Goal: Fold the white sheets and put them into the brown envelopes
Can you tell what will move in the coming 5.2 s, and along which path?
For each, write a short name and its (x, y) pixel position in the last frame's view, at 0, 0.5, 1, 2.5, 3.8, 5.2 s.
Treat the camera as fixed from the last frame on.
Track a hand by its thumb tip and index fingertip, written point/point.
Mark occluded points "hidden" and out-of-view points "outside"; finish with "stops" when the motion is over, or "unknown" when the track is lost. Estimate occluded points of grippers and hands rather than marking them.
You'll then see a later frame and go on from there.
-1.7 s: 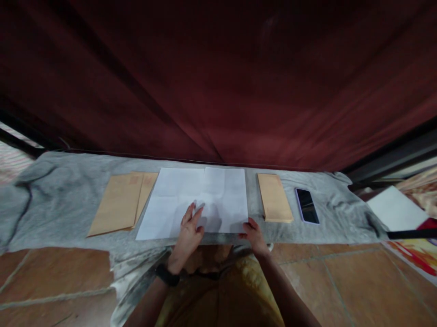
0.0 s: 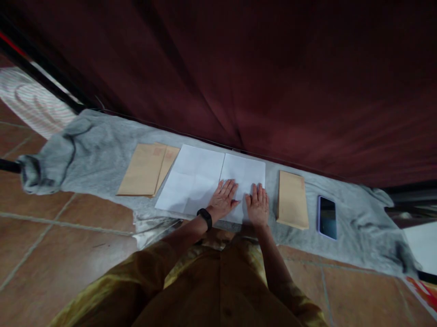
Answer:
white paper sheet: (242, 186) (242, 187) (268, 150) (245, 195) stops
left hand: (239, 202)/(238, 186) (226, 174)/(225, 169) (245, 144)/(238, 144) (210, 204)/(227, 200) (246, 199)/(247, 184) (242, 188)/(239, 174)
right hand: (247, 196)/(255, 186) (263, 184)/(265, 178) (297, 153)/(296, 155) (264, 223)/(257, 209) (246, 180)/(247, 171) (241, 199)/(246, 188)

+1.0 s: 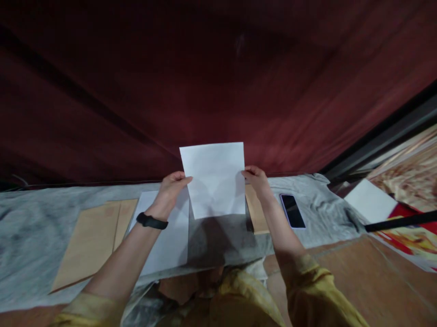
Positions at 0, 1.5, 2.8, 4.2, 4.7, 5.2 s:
white paper sheet: (215, 179) (214, 224) stops
left hand: (195, 179)/(189, 181) (184, 249)/(201, 236) (220, 227)/(217, 211) (213, 217)/(207, 204) (210, 245)/(208, 226) (205, 262)/(212, 246)
right hand: (241, 172)/(243, 173) (243, 244)/(233, 232) (215, 207)/(214, 198) (215, 229)/(217, 215) (232, 245)/(231, 230) (238, 260)/(231, 244)

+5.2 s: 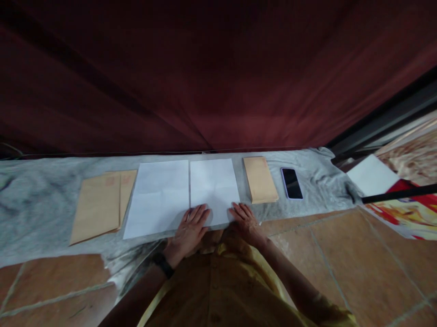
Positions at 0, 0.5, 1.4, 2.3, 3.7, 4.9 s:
white paper sheet: (214, 192) (215, 198) (219, 207) (216, 194) stops
left hand: (205, 225)/(211, 212) (204, 231)/(214, 226) (195, 227)/(211, 219) (197, 201)/(194, 207) (195, 196)/(192, 196) (216, 202)/(214, 189)
right hand: (236, 224)/(229, 211) (247, 226)/(233, 214) (237, 228)/(229, 220) (235, 196)/(235, 196) (233, 190)/(239, 186) (233, 190)/(239, 187)

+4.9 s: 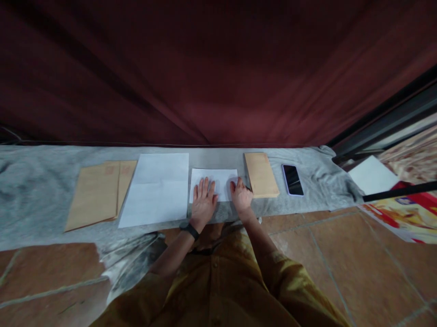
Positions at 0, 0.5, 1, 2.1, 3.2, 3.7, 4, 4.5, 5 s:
white paper sheet: (214, 185) (214, 185) (215, 185) (215, 185) (215, 185) (217, 174) (213, 186) stops
left hand: (215, 195)/(213, 182) (215, 198)/(213, 184) (214, 198)/(212, 184) (210, 186)/(200, 175) (207, 208)/(204, 194) (203, 208)/(195, 193) (196, 196)/(197, 193) (199, 200)/(197, 192) (199, 200)/(198, 195)
right hand: (233, 184)/(239, 181) (220, 185)/(224, 176) (214, 184)/(215, 175) (224, 184)/(226, 173) (219, 177)/(218, 169) (228, 171)/(229, 174) (225, 184)/(226, 188) (207, 194)/(201, 187) (202, 180)/(198, 172)

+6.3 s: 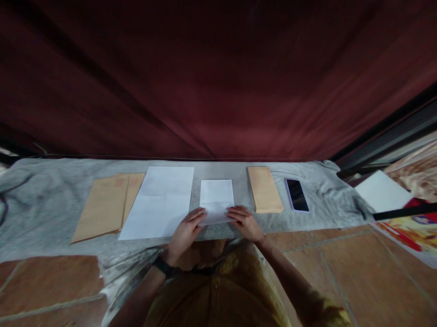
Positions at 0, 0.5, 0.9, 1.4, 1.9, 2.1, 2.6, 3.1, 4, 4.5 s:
white paper sheet: (217, 202) (217, 197) (217, 193) stops
left hand: (200, 226)/(209, 217) (202, 209)/(203, 213) (201, 198)/(200, 201) (203, 193)/(200, 194) (202, 189)/(199, 191) (202, 189)/(200, 191) (202, 188)/(199, 190) (202, 188)/(199, 189) (221, 204)/(220, 191) (222, 206)/(222, 192)
right hand: (232, 221)/(225, 216) (230, 208)/(227, 207) (231, 197)/(231, 200) (231, 193)/(233, 194) (230, 189)/(234, 191) (230, 189)/(235, 191) (230, 188)/(235, 191) (230, 188)/(235, 188) stops

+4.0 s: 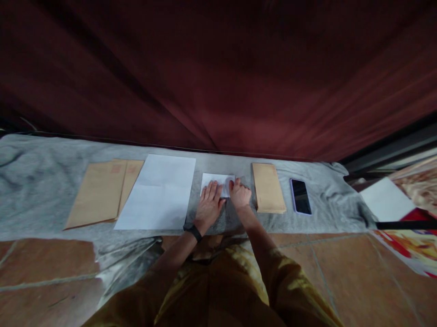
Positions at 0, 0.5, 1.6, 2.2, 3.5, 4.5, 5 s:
left hand: (222, 199)/(222, 186) (223, 202)/(224, 188) (213, 201)/(210, 186) (215, 187)/(209, 175) (217, 189)/(218, 180) (227, 211)/(226, 196) (226, 216)/(227, 200)
right hand: (233, 183)/(238, 183) (236, 183)/(239, 182) (225, 189)/(229, 178) (227, 190)/(232, 178) (246, 187)/(243, 180) (232, 199)/(231, 194) (222, 192)/(220, 183)

